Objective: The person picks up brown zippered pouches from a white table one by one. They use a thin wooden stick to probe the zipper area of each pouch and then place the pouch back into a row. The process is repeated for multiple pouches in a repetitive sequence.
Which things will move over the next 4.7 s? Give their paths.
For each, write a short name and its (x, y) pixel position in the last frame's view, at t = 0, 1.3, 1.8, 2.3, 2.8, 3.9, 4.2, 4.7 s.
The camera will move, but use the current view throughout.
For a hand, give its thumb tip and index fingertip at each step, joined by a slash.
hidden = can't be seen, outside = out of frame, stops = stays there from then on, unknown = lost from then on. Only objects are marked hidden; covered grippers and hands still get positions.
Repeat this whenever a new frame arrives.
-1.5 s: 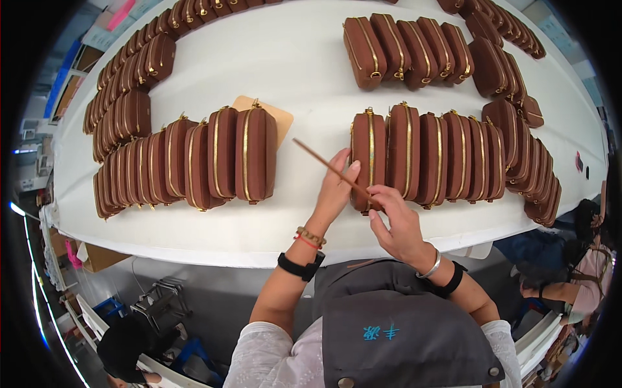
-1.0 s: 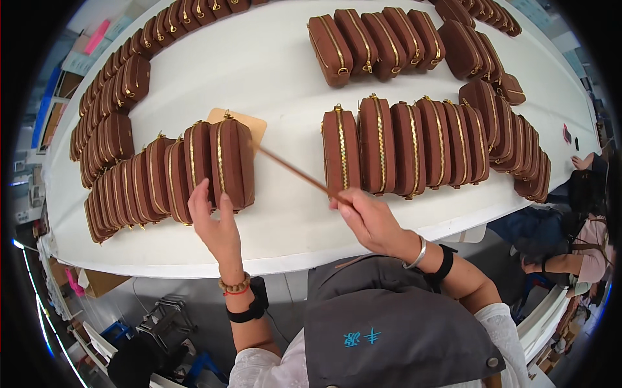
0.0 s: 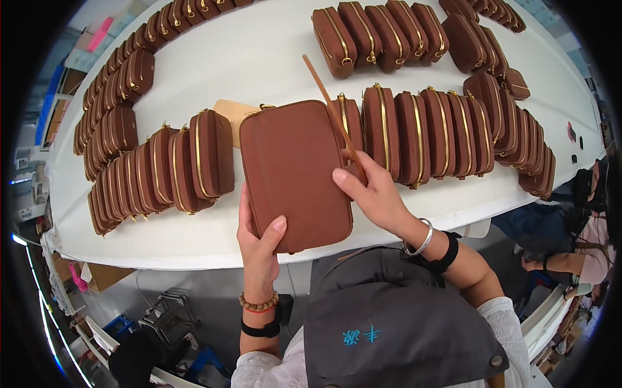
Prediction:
thin wooden stick: (334, 116) (337, 86) (322, 137) (323, 137) (333, 135) (346, 112) (327, 124) (313, 158)
brown zippered pouch: (295, 176) (333, 171) (334, 231) (331, 229) (338, 225) (326, 206) (326, 210) (309, 218)
left hand: (281, 215)/(252, 182) (354, 251)/(364, 231) (284, 218)/(281, 184) (303, 246)/(274, 187) (300, 231)/(280, 183) (323, 229)/(291, 186) (308, 217)/(296, 189) (273, 217)/(271, 188)
right hand: (331, 181)/(342, 149) (388, 139)/(341, 139) (356, 166)/(331, 174) (355, 173)/(336, 179) (360, 167)/(339, 176) (357, 162)/(351, 156) (338, 176)/(341, 161) (333, 195)/(332, 193)

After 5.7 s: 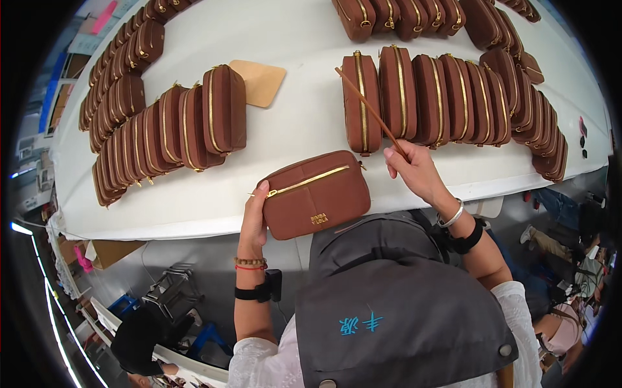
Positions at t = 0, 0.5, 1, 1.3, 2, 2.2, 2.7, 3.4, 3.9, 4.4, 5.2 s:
thin wooden stick: (371, 112) (261, 209) (285, 140) (325, 150) (272, 187) (271, 188) (262, 187) (276, 152) (272, 163) (281, 154) (326, 165)
brown zippered pouch: (315, 195) (335, 179) (313, 189) (291, 195) (283, 205) (284, 206) (281, 206) (288, 200) (285, 214) (288, 200) (308, 206)
left hand: (266, 182)/(275, 182) (332, 200)/(311, 183) (320, 201)/(295, 176) (266, 214)/(256, 186) (281, 232)/(284, 218) (283, 235)/(284, 221) (305, 232)/(295, 221) (305, 186)/(297, 202) (303, 199)/(297, 212) (295, 173)/(282, 191) (294, 222)/(297, 196)
right hand: (384, 151)/(387, 165) (322, 215)/(331, 198) (330, 169)/(338, 171) (348, 179)/(358, 185) (301, 207)/(306, 188) (301, 206)/(309, 191) (298, 196)/(306, 188) (296, 179)/(309, 168) (292, 181)/(303, 177) (301, 164)/(310, 164) (343, 192)/(347, 197)

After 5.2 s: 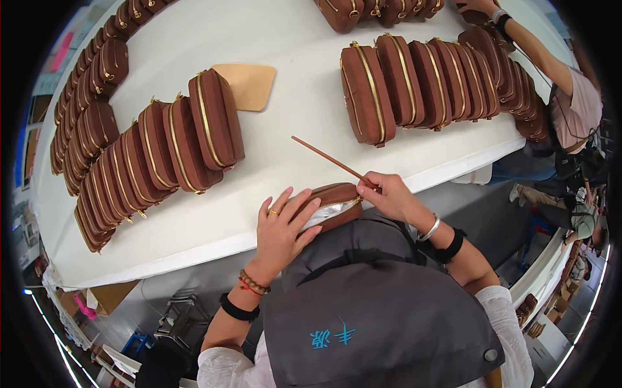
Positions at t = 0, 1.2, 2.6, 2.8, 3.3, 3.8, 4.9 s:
thin wooden stick: (335, 162) (276, 183) (296, 137) (312, 128) (312, 124) (329, 123) (385, 49)
brown zippered pouch: (326, 208) (365, 186) (336, 107) (352, 98) (330, 84) stops
brown zippered pouch: (217, 119) (217, 119) (217, 119) (217, 119) (217, 119) (230, 121) (339, 137)
left hand: (315, 227)/(315, 200) (320, 211)/(291, 181) (325, 127)/(298, 109) (337, 117)/(309, 98) (271, 143)/(255, 118) (224, 138)/(193, 118) (325, 221)/(300, 189)
right hand: (359, 186)/(362, 191) (309, 200)/(320, 202) (330, 166)/(335, 140) (343, 162)/(349, 138) (350, 160)/(349, 152) (332, 178)/(337, 167) (386, 76)/(344, 80)

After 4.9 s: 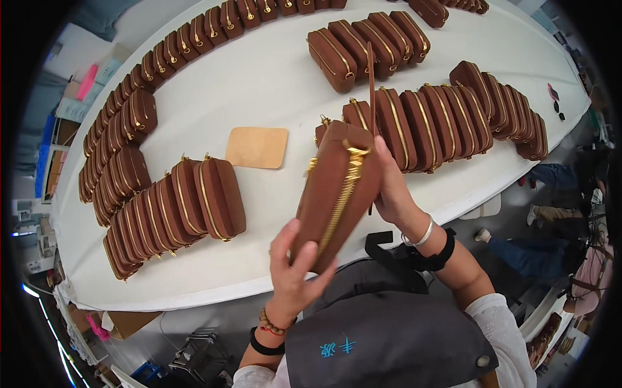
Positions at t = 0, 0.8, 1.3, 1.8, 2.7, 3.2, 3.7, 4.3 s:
thin wooden stick: (372, 112) (377, 140) (361, 103) (354, 102) (352, 119) (342, 126) (302, 174) (335, 149)
brown zippered pouch: (337, 194) (347, 236) (353, 237) (350, 236) (329, 217) (330, 218) (313, 222) (302, 233)
left hand: (332, 263)/(305, 238) (327, 231)/(298, 192) (326, 250)/(299, 208) (348, 287)/(303, 228) (323, 273)/(303, 234) (329, 267)/(298, 231) (321, 255)/(265, 211) (306, 259)/(267, 224)
right hand: (374, 137)/(342, 142) (377, 188)/(361, 170) (372, 170)/(353, 178) (367, 170)/(353, 179) (360, 160)/(344, 167) (358, 159)/(338, 168) (343, 200)/(336, 229) (344, 193)/(330, 194)

